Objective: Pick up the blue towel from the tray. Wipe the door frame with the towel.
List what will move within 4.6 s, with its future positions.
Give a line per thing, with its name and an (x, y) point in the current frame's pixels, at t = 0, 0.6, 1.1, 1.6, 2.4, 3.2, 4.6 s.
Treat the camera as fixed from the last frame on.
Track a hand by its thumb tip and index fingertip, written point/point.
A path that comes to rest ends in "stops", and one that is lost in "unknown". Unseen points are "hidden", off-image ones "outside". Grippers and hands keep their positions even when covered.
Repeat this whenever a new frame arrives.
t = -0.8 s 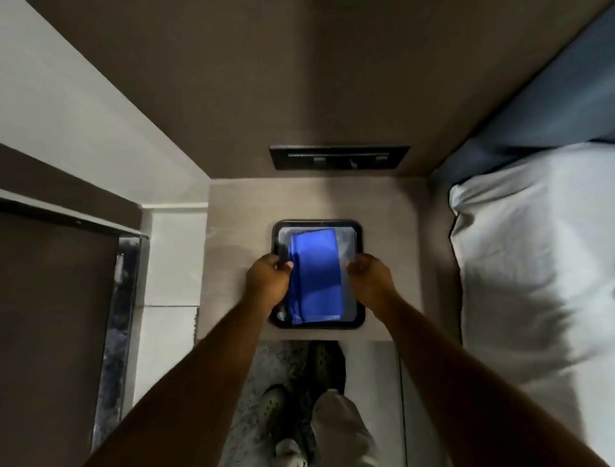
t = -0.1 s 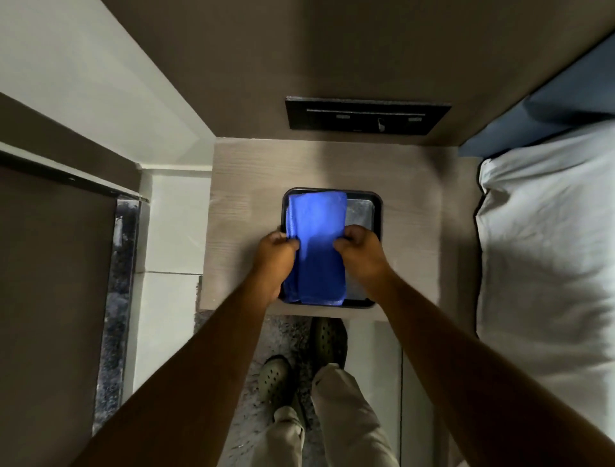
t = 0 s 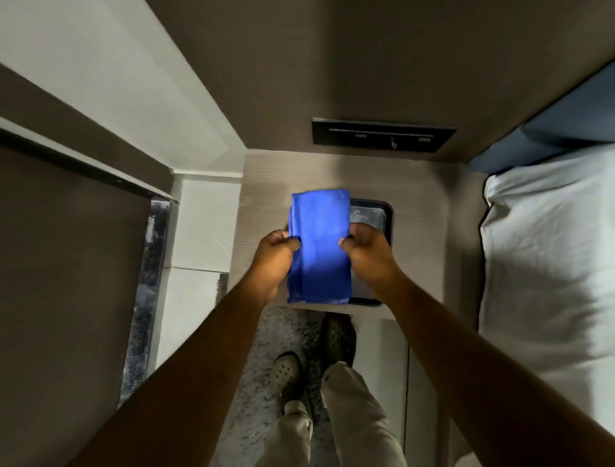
folded blue towel: (320, 246) outside hidden hidden hidden hidden hidden
left hand: (296, 245)/(301, 244) outside unknown
right hand: (345, 244)/(347, 252) outside unknown

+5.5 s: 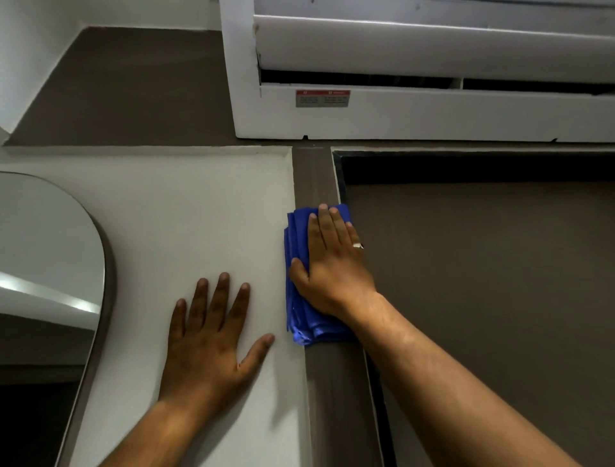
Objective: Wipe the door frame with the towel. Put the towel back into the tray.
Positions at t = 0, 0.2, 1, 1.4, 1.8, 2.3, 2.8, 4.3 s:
folded blue towel: (320, 274) (317, 241) (334, 392) outside outside outside outside hidden
left hand: (267, 337)/(238, 279) (270, 327)/(241, 271) (256, 460)/(233, 396) outside/(233, 433) outside outside outside unknown
right hand: (294, 254)/(314, 209) (292, 223)/(312, 183) (305, 380)/(327, 315) outside outside outside outside unknown

